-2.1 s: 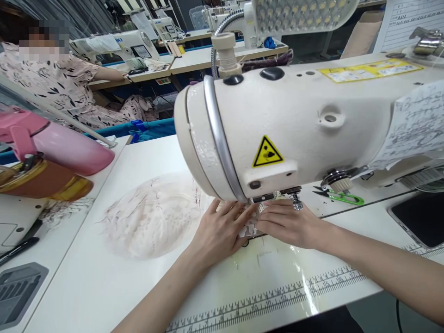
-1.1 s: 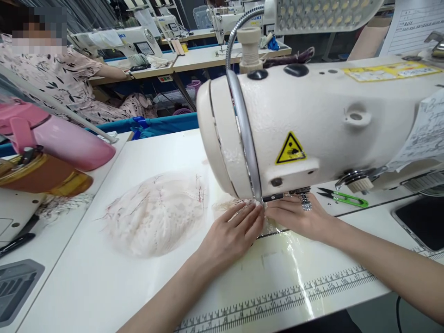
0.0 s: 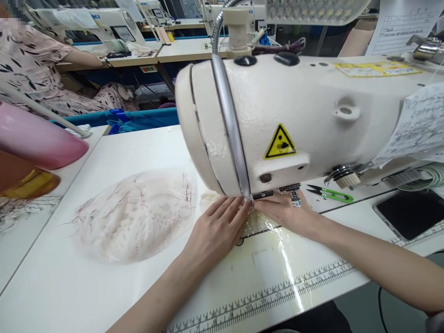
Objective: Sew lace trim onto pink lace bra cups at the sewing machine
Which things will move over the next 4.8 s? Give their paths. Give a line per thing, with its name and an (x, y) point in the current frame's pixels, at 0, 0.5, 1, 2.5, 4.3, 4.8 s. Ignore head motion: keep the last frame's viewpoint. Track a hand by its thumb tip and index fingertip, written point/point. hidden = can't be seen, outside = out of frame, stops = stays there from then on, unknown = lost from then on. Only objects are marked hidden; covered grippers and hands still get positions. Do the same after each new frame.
pink lace bra cup: (221, 201) (220, 201) (216, 194) (221, 197) (219, 175) (219, 175)
left hand: (245, 219)/(251, 203) (247, 218)/(255, 203) (247, 215)/(253, 199) (246, 214)/(249, 200) (159, 225)/(159, 227) (123, 230)/(132, 228)

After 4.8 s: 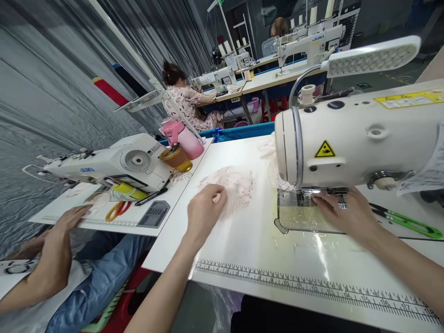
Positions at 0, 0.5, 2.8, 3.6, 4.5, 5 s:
pink lace bra cup: (228, 187) (207, 199) (294, 228) (293, 226) (296, 225) (291, 215)
left hand: (223, 192)/(225, 193) (202, 181)/(201, 186) (303, 224)/(305, 200) (302, 223)/(303, 200) (302, 223)/(305, 207) (285, 256)/(294, 250)
right hand: (316, 198)/(319, 195) (317, 196)/(318, 199) (323, 199)/(306, 196) (323, 198)/(305, 192) unknown

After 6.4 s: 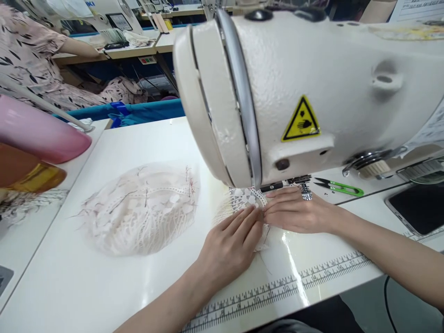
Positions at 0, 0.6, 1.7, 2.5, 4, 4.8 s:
pink lace bra cup: (243, 209) (244, 206) (243, 203) (241, 201) (240, 196) (236, 199)
left hand: (257, 235)/(264, 223) (260, 234)/(265, 216) (242, 223)/(254, 211) (250, 218)/(258, 200) (246, 214)/(253, 204) (244, 216)/(255, 197)
right hand: (274, 219)/(267, 223) (275, 215)/(268, 215) (268, 211)/(258, 218) (275, 200)/(266, 205) (269, 201)/(256, 202) (266, 209)/(259, 216)

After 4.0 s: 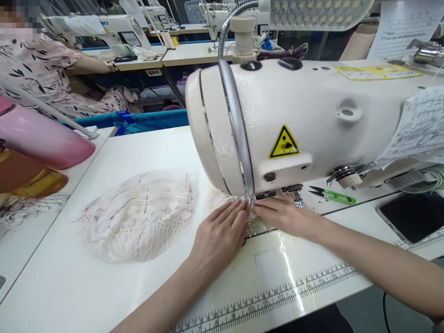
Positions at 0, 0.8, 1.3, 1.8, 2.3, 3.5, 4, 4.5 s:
pink lace bra cup: (237, 203) (234, 206) (234, 205) (235, 204) (236, 203) (232, 200) (231, 200) (227, 193)
left hand: (243, 221)/(250, 211) (241, 223)/(252, 204) (247, 223)/(256, 204) (252, 223)/(259, 203) (244, 226)/(256, 209) (238, 217)/(248, 203) (246, 217)/(248, 203) (247, 218)/(253, 201)
right hand: (266, 208)/(253, 210) (263, 216)/(255, 223) (264, 213)/(257, 218) (268, 205)/(265, 207) (269, 205)/(260, 207) (265, 210)/(253, 212) (270, 203)/(259, 208) unknown

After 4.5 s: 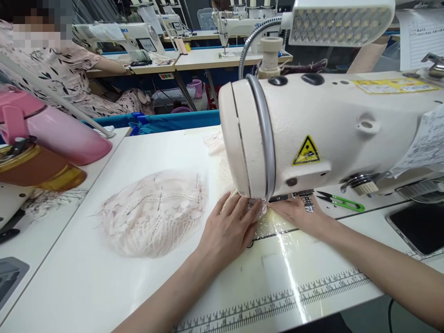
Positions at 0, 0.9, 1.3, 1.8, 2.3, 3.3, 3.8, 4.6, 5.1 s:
pink lace bra cup: (237, 194) (238, 198) (238, 198) (238, 199) (235, 177) (231, 198) stops
pink lace bra cup: (153, 214) (153, 214) (153, 214) (153, 214) (153, 214) (267, 261) (263, 244) (260, 237) (257, 235)
left hand: (255, 220)/(261, 203) (257, 220)/(260, 205) (257, 218)/(259, 203) (258, 219)/(258, 201) (246, 182)/(245, 181) (268, 264)/(270, 233) (268, 235)/(266, 208) (265, 225)/(265, 203) (263, 224)/(265, 201)

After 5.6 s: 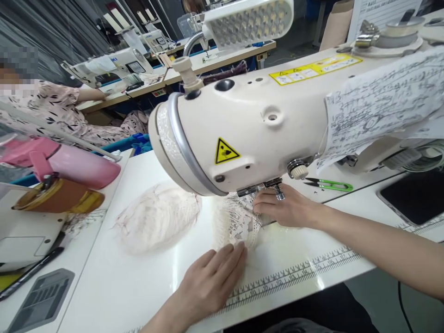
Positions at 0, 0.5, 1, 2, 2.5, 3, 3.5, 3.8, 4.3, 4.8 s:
pink lace bra cup: (237, 222) (243, 215) (247, 219) (245, 213) (241, 210) (240, 204) (237, 202) (239, 201) (235, 199) (232, 195)
left hand: (237, 264)/(248, 253) (238, 221)/(248, 221) (240, 222)/(253, 206) (247, 224)/(253, 201) (244, 224)/(254, 204) (233, 222)/(247, 205) (239, 223)/(247, 202) (242, 222)/(248, 202) (245, 221)/(249, 204) (246, 220)/(249, 202)

